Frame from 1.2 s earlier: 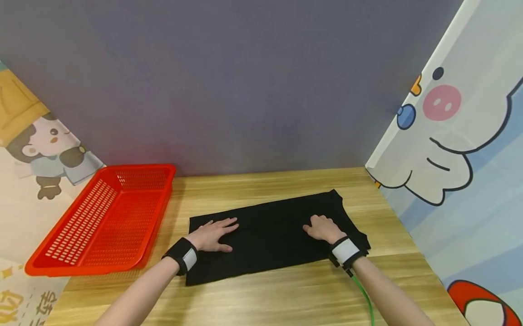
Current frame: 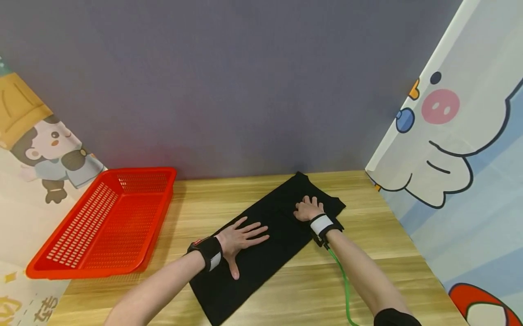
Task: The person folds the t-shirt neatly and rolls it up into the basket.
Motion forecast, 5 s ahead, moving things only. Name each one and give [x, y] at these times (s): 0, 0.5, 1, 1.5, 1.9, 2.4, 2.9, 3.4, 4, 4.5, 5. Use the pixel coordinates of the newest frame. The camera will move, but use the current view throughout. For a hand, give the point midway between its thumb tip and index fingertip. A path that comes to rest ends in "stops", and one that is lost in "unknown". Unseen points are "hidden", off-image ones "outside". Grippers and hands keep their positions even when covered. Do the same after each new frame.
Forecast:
right hand: [298, 210] [292, 209] [287, 207] [281, 204] [277, 203] [270, 201] [264, 200] [262, 200] [272, 205] [286, 248] [306, 318]

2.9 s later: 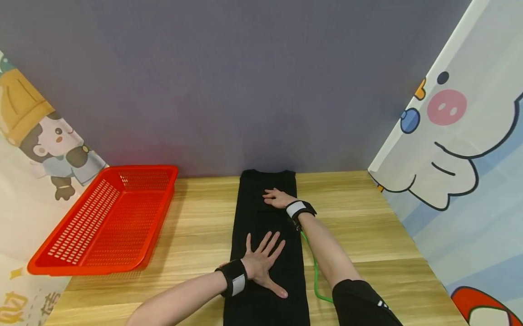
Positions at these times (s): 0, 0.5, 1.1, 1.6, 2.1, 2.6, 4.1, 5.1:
left hand: [288, 269] [292, 268] [278, 265] [263, 296] outside outside [266, 321] [262, 315]
right hand: [266, 199] [264, 200] [274, 205] [287, 248] [306, 318] outside [300, 323] [301, 320]

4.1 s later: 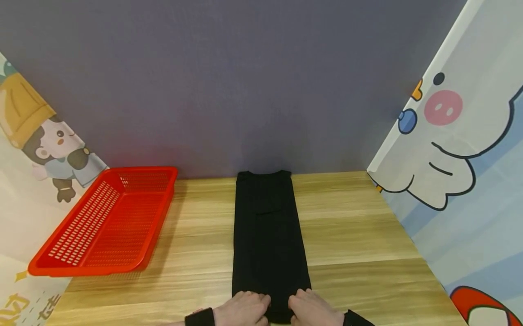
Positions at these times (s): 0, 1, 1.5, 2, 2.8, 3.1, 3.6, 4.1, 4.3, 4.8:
left hand: [266, 321] [261, 315] [271, 323] [271, 315] [269, 311] [270, 310] [268, 310] [267, 310] [265, 307] [260, 309]
right hand: [300, 323] [301, 321] [291, 315] [290, 320] [298, 317] [298, 314] [296, 311] [300, 315] [299, 314] [297, 310]

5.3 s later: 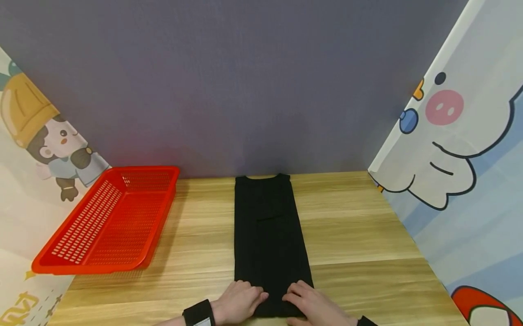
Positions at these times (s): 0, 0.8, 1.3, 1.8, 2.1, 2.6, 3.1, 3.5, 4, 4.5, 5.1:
left hand: [263, 304] [267, 319] [266, 310] [270, 306] [268, 306] [264, 299] [270, 295] [274, 302] [273, 306] [271, 298] [273, 309]
right hand: [286, 313] [291, 312] [289, 307] [290, 307] [290, 304] [287, 300] [285, 301] [286, 300] [285, 298] [283, 307] [286, 302]

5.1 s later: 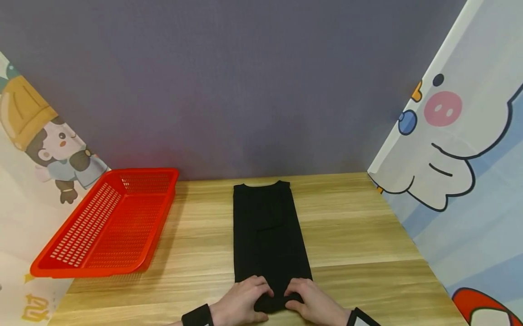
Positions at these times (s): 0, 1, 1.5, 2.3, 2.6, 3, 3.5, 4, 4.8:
left hand: [273, 311] [272, 305] [269, 297] [268, 301] [264, 295] [268, 299] [264, 298] [266, 301] [266, 292]
right hand: [286, 305] [290, 300] [288, 302] [288, 298] [287, 295] [286, 292] [284, 301] [286, 298] [284, 294]

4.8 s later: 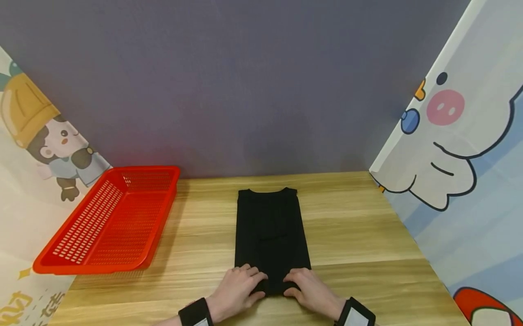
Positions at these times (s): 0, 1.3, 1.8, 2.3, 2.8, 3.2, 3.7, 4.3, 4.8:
left hand: [268, 290] [270, 288] [267, 286] [268, 286] [267, 286] [266, 279] [264, 278] [263, 273] [267, 275]
right hand: [285, 292] [286, 284] [283, 289] [285, 288] [284, 286] [288, 284] [287, 280] [284, 279] [285, 275]

